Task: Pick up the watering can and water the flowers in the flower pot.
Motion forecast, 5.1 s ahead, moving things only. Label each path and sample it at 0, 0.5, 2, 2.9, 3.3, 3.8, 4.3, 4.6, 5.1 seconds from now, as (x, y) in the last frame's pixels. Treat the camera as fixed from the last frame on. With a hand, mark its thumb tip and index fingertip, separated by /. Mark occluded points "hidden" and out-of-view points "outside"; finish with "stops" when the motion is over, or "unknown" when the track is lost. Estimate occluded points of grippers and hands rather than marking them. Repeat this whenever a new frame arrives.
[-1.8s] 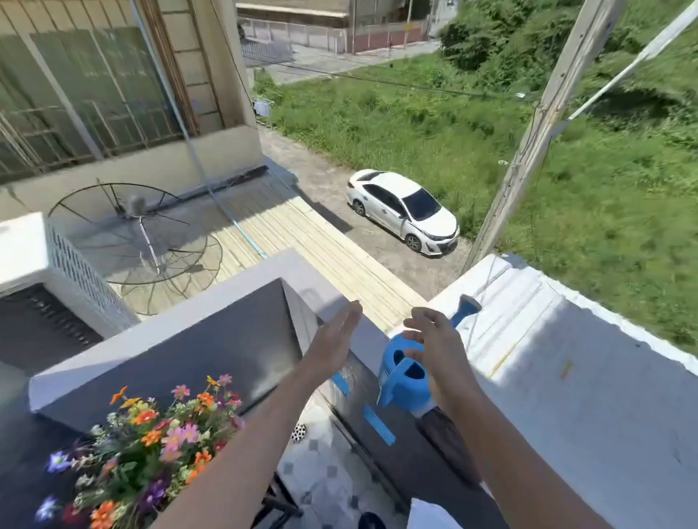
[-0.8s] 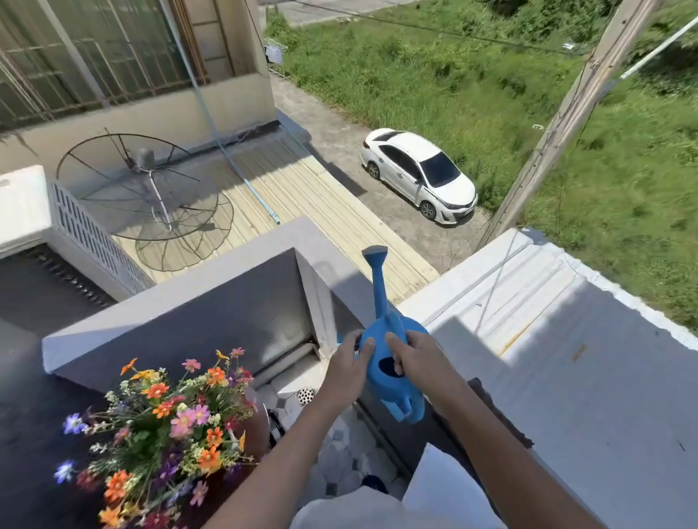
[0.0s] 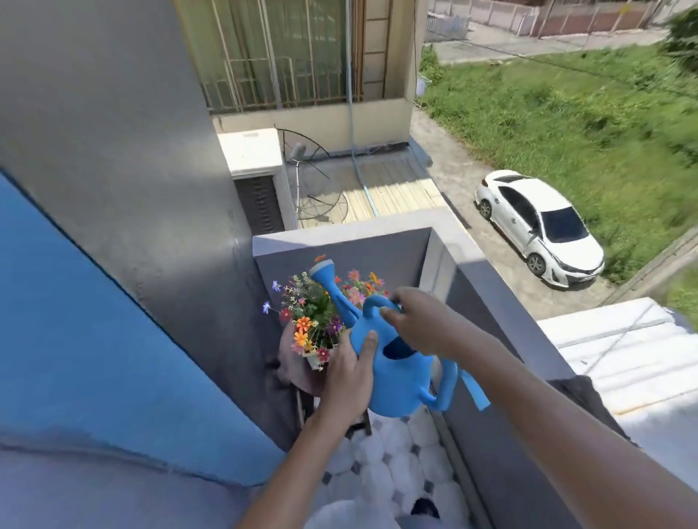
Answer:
blue watering can: (393, 362) (387, 383) (472, 380) (415, 368) (428, 398) (479, 411) (499, 393) (467, 385) (411, 375)
left hand: (373, 330)/(370, 331) (356, 341)/(359, 357) (434, 330)/(443, 353) (378, 321)/(386, 343) (379, 355)/(393, 375) (432, 361)/(445, 389) (457, 343)/(465, 370) (424, 338)/(433, 364) (376, 323)/(388, 351)
right hand: (382, 305)/(398, 317) (365, 311)/(379, 325) (452, 299)/(460, 309) (384, 295)/(395, 303) (387, 323)/(400, 336) (438, 332)/(450, 347) (468, 313)/(474, 325) (434, 306)/(447, 319) (398, 308)/(398, 312)

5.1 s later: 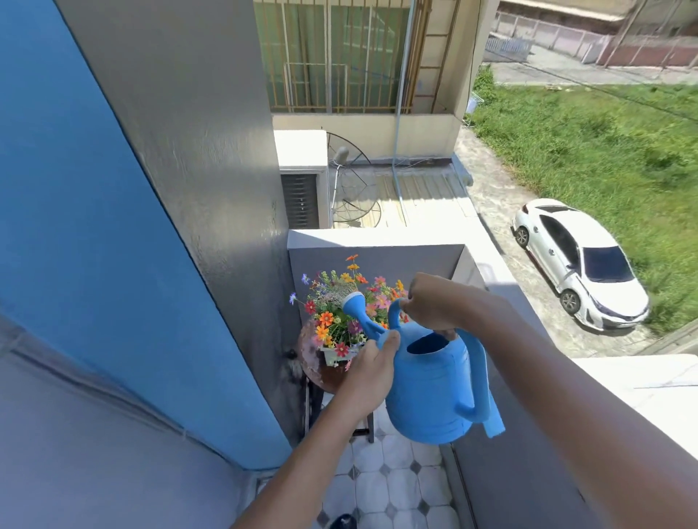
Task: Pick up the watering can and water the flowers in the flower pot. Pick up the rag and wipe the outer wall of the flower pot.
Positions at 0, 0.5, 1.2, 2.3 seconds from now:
blue watering can: (428, 380) (456, 385) (538, 344) (577, 339)
left hand: (401, 324)/(407, 354) (443, 324)/(437, 349) (544, 313)/(533, 322) (616, 298)/(607, 295)
right hand: (423, 314)/(424, 317) (457, 307)/(467, 328) (572, 316)/(560, 320) (620, 358)/(610, 358)

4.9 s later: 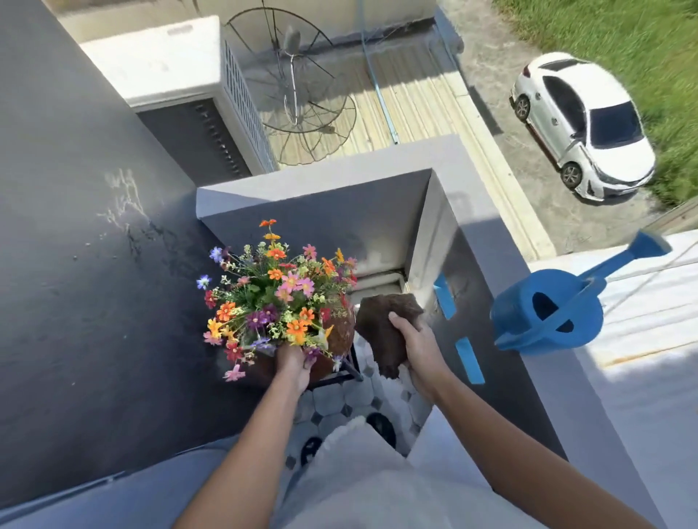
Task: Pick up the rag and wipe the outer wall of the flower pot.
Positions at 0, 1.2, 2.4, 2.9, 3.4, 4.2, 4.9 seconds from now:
dark brown rag: (385, 329) (327, 296) (359, 254) (352, 270) (322, 301) (315, 298) (322, 288)
pale green flower pot with colorful flowers: (279, 305) (249, 269) (242, 255) (266, 219) (248, 236) (228, 241) (230, 234)
left hand: (297, 352)/(305, 342) (283, 310)/(292, 314) unknown
right hand: (389, 312)/(386, 311) (319, 293)/(307, 278) (345, 211)/(348, 221) (332, 227)/(357, 239) (309, 262)/(332, 286) (313, 277)/(303, 286) (320, 272)/(320, 293)

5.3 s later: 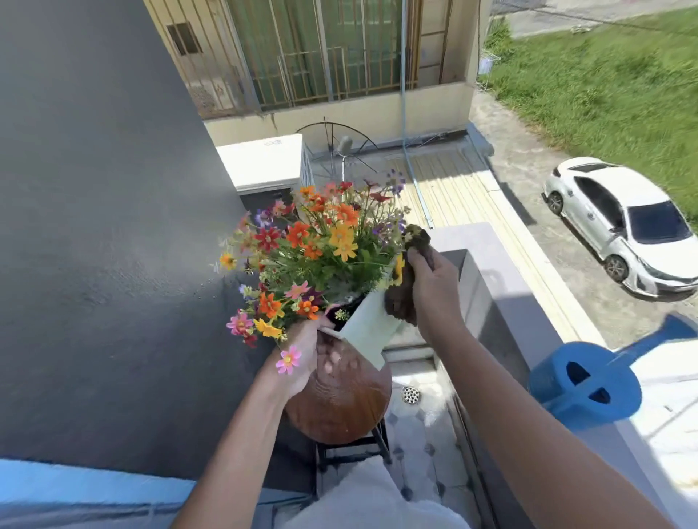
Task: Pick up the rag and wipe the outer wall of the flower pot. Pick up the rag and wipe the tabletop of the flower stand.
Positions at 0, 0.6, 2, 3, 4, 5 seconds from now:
dark brown rag: (407, 277) (427, 316) (386, 310) (324, 379) (358, 345) (330, 359)
pale green flower pot with colorful flowers: (327, 278) (340, 286) (315, 277) (288, 251) (282, 262) (281, 260)
left hand: (309, 337)/(320, 353) (301, 310)/(317, 319) (319, 326)/(327, 329) (290, 293)/(303, 294) (282, 283)/(290, 290) (279, 273)/(284, 278)
right hand: (407, 252)/(405, 270) (417, 280)/(413, 272) (383, 329)/(375, 299) (321, 387)/(326, 370) (369, 351)/(358, 341) (341, 363)/(330, 353)

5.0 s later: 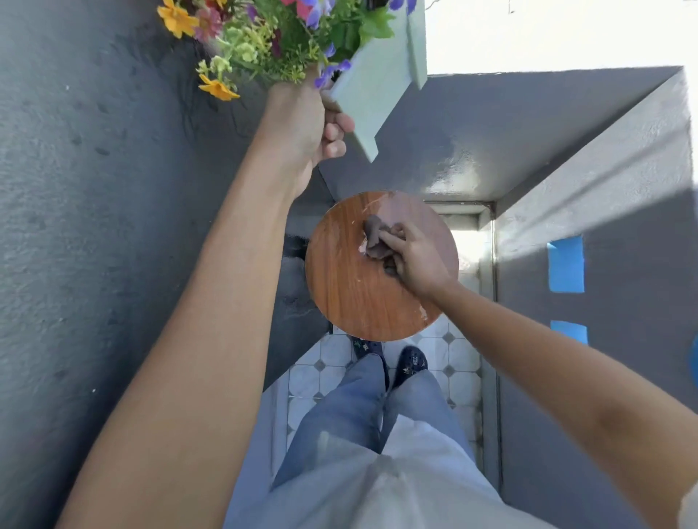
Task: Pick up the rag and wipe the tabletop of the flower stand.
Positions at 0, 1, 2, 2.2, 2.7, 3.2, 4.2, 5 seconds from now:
dark brown rag: (380, 241) (311, 294) (434, 266) (441, 253) (442, 270) (446, 252) (425, 209) (397, 220)
pale green flower pot with colorful flowers: (322, 49) (323, 70) (338, 86) (339, 84) (342, 85) (337, 84) (333, 62) (336, 92)
left hand: (314, 87)/(329, 102) (314, 101)/(331, 113) (334, 137)/(356, 147) (336, 141)/(362, 149) (339, 140)/(363, 148) (335, 147)/(356, 155) (323, 109)/(344, 109) (332, 128)/(348, 149)
right hand: (395, 249)/(381, 232) (333, 316)/(310, 297) (444, 288)/(433, 267) (452, 276)/(443, 252) (454, 296)/(440, 273) (457, 258)/(481, 231) (415, 226)/(416, 205) (386, 242)/(382, 216)

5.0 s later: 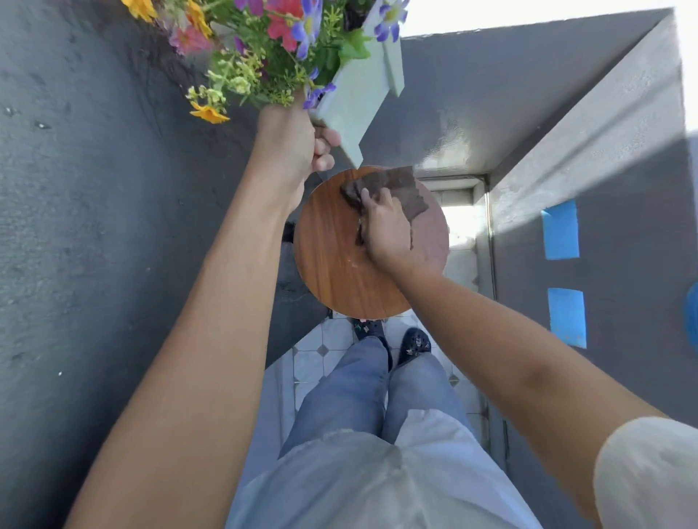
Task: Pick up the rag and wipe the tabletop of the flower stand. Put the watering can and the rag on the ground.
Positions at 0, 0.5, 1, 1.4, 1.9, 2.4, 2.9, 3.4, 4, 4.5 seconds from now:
blue watering can: (691, 316) (691, 316) (691, 316) (691, 316) (691, 316) outside (660, 262) (568, 253) (450, 274) (428, 275)
dark brown rag: (384, 196) (422, 249) (434, 295) (468, 333) (655, 424) outside outside outside (544, 295) (480, 292)
pale green flower pot with colorful flowers: (303, 60) (299, 127) (324, 198) (362, 216) (350, 219) (350, 219) (350, 219) (350, 219) (350, 219) hidden
left hand: (300, 98)/(317, 119) (323, 210)/(347, 212) (389, 286)/(410, 292) (430, 301)/(452, 285) (614, 347)/(585, 346) outside outside outside (497, 276)/(499, 298) (448, 279)/(447, 292)
right hand: (374, 219)/(368, 193) (417, 273)/(409, 252) (435, 305)/(424, 292) (478, 327)/(464, 313) (692, 413)/outside outside outside outside (553, 297)/(547, 289) (487, 296)/(482, 290)

